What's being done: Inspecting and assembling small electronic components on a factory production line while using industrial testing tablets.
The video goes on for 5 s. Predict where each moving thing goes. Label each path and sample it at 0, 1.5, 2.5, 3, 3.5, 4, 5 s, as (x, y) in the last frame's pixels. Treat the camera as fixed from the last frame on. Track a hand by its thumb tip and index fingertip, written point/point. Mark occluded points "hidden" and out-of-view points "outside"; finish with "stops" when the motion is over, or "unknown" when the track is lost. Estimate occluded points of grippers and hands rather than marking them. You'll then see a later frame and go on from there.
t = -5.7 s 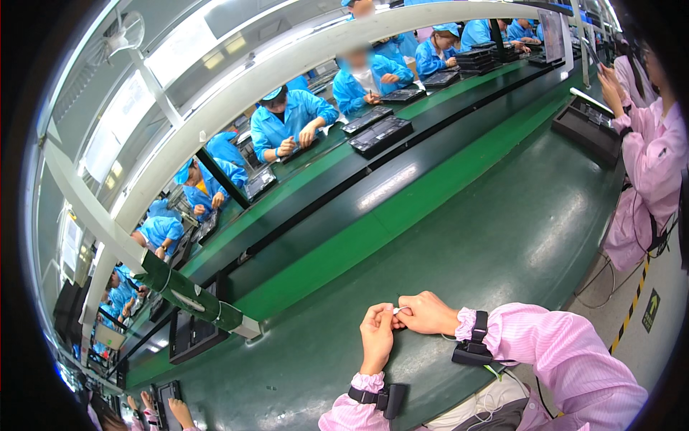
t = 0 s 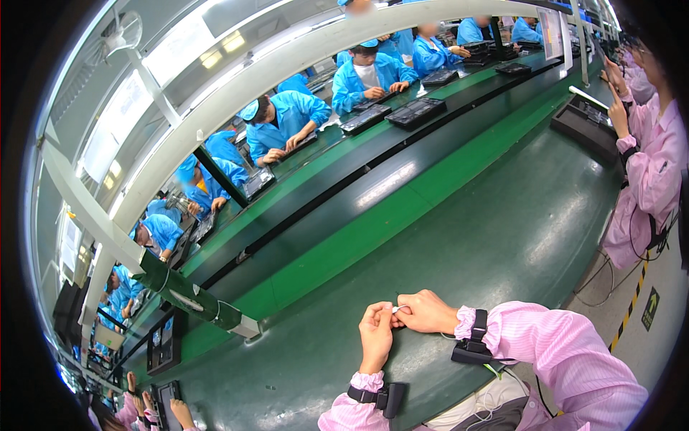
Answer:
white cable with USB plug: (396, 309) (396, 309) (395, 309) (395, 309) (396, 309) (397, 309) (411, 302)
green cable with plug: hidden hidden (490, 369) (490, 369) (490, 369) (491, 369) (502, 363)

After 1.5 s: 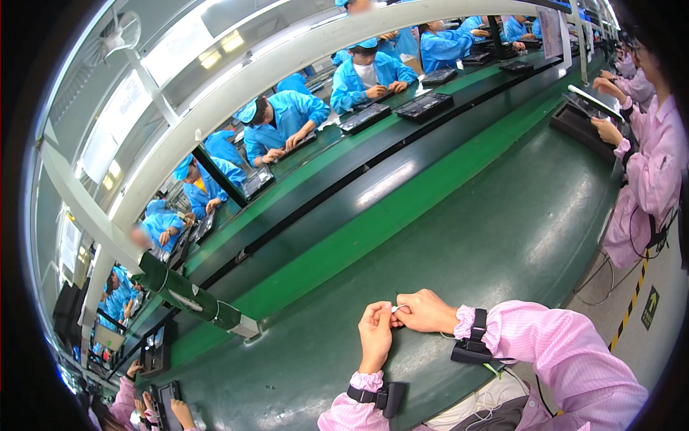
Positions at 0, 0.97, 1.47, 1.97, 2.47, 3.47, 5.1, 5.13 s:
white cable with USB plug: (395, 309) (394, 309) (394, 308) (395, 309) (396, 309) (410, 302) stops
green cable with plug: hidden (489, 368) (489, 368) (489, 368) (490, 368) (501, 362) stops

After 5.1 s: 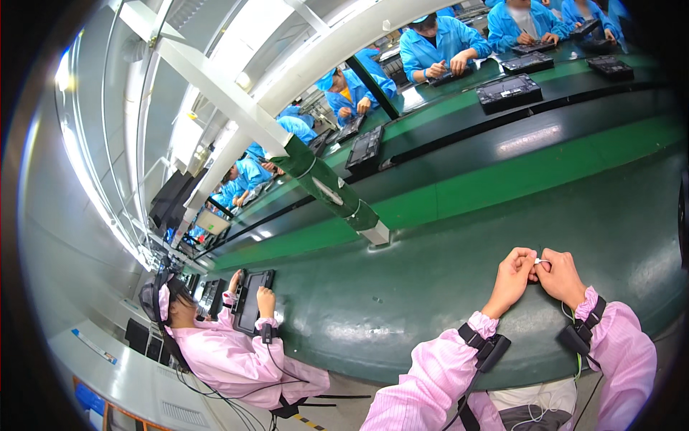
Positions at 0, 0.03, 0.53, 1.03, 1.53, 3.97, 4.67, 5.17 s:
white cable with USB plug: (538, 261) (538, 261) (539, 259) (539, 260) (531, 261) (535, 268) (529, 265) (544, 300)
green cable with plug: (578, 364) (578, 364) (579, 362) (577, 362) (572, 364) (579, 362) (575, 370) (618, 350)
right hand: (539, 262)/(547, 268) (539, 262)/(547, 268) (540, 260)/(547, 266) (539, 260)/(546, 266) (533, 263)/(537, 264) (535, 268)/(550, 275) (531, 267)/(543, 274) (548, 304)/(558, 308)

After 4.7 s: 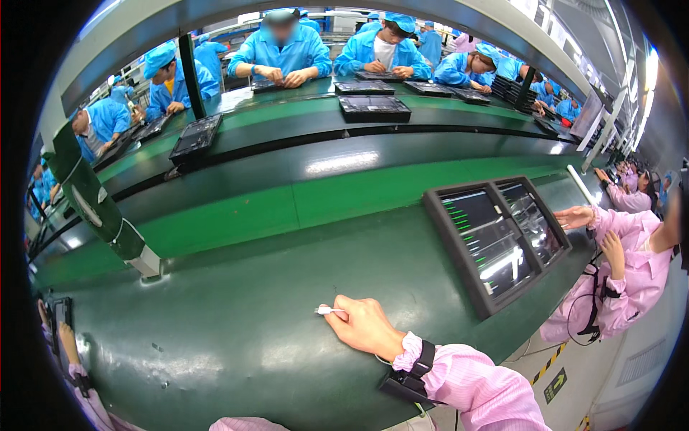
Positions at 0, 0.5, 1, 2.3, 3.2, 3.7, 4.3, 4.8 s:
black foam tablet tray: (506, 235) (506, 235) (500, 240) (370, 335) (371, 337) (365, 325) stops
black touchscreen tablet: (486, 241) (486, 241) (486, 241) (486, 241) (311, 369) stops
white cable with USB plug: (325, 309) (352, 348) (510, 357) (508, 327) (501, 329) (472, 347) (474, 333) (482, 326)
green cable with plug: (420, 408) (468, 378) (504, 347) (503, 319) (498, 322) (481, 335) hidden hidden
right hand: (327, 311)/(344, 317) (358, 351)/(373, 353) (508, 350)/(504, 362) (501, 332)/(497, 334) (496, 334)/(491, 336) (484, 349)/(484, 345) (480, 341)/(482, 343) (468, 343)/(469, 348)

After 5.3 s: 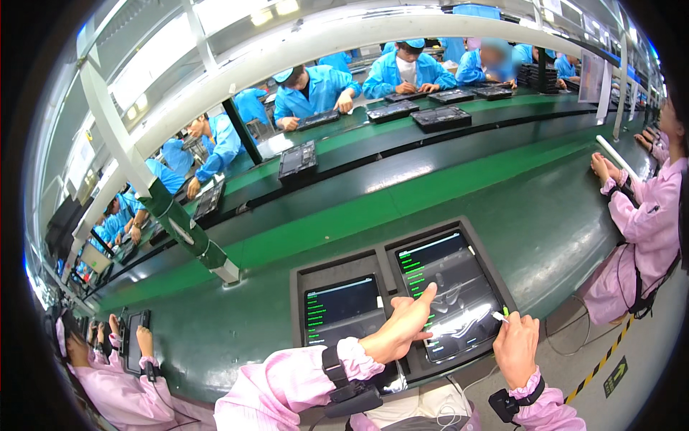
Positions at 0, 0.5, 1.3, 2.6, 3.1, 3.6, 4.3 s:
black touchscreen tablet: (447, 296) (446, 294) (451, 290) (465, 297) (462, 307) (456, 316) (456, 316)
white cable with USB plug: (498, 317) (499, 310) (523, 301) (542, 309) (543, 317) (542, 349) (363, 421)
green cable with plug: (506, 311) (504, 310) (510, 301) (530, 307) (532, 311) (525, 340) (356, 411)
left hand: (433, 285)/(426, 305) (437, 286)/(423, 305) (431, 282)/(422, 302) (436, 285)/(436, 301) (438, 293)/(435, 314) (380, 317)/(379, 315) (319, 284)/(321, 279)
right hand: (506, 323)/(508, 325) (505, 321)/(507, 322) (513, 307)/(524, 323) (530, 313)/(544, 330) (531, 316)/(535, 335) (525, 350)/(525, 363) (366, 426)/(384, 429)

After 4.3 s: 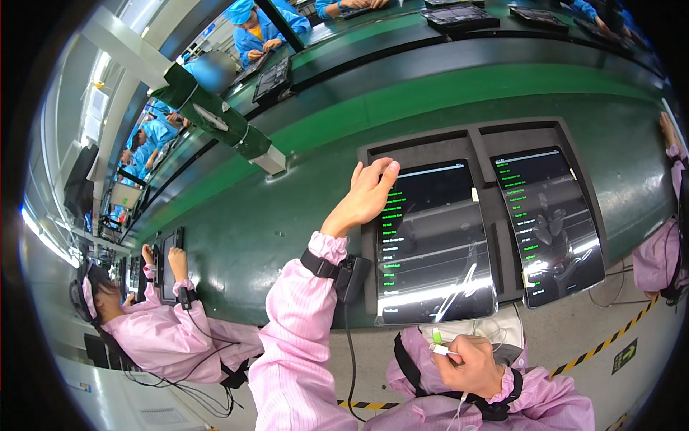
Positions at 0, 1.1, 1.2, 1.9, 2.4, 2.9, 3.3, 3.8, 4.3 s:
black touchscreen tablet: (433, 241) (435, 245) (435, 244) (474, 231) stops
white cable with USB plug: (441, 350) (485, 327) (516, 322) (572, 305) (568, 302) (567, 302) (574, 300) stops
left hand: (393, 166)/(391, 163) (401, 222)/(385, 172) (399, 237)/(382, 173) (463, 174)/(445, 133) (528, 182)/(500, 141) (527, 220)/(509, 149) (530, 216)/(507, 147) (516, 266)/(530, 205) (517, 321)/(530, 291)
right hand: (437, 353)/(458, 359) (469, 337)/(481, 345) (507, 328)/(503, 337) (564, 314)/(552, 322) (557, 312)/(544, 322) (557, 310)/(542, 321) (569, 329)/(568, 319) (512, 379)/(504, 374) (512, 372)/(505, 367)

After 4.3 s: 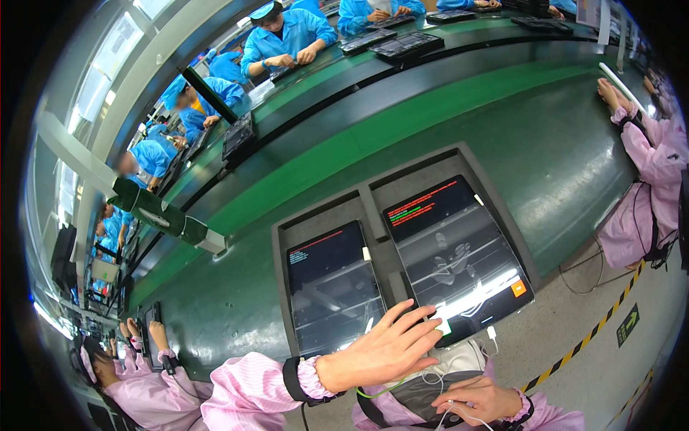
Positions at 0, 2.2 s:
left hand: (433, 361)/(438, 332) (427, 329)/(420, 281)
right hand: (445, 405)/(435, 401) (486, 340)/(488, 338)

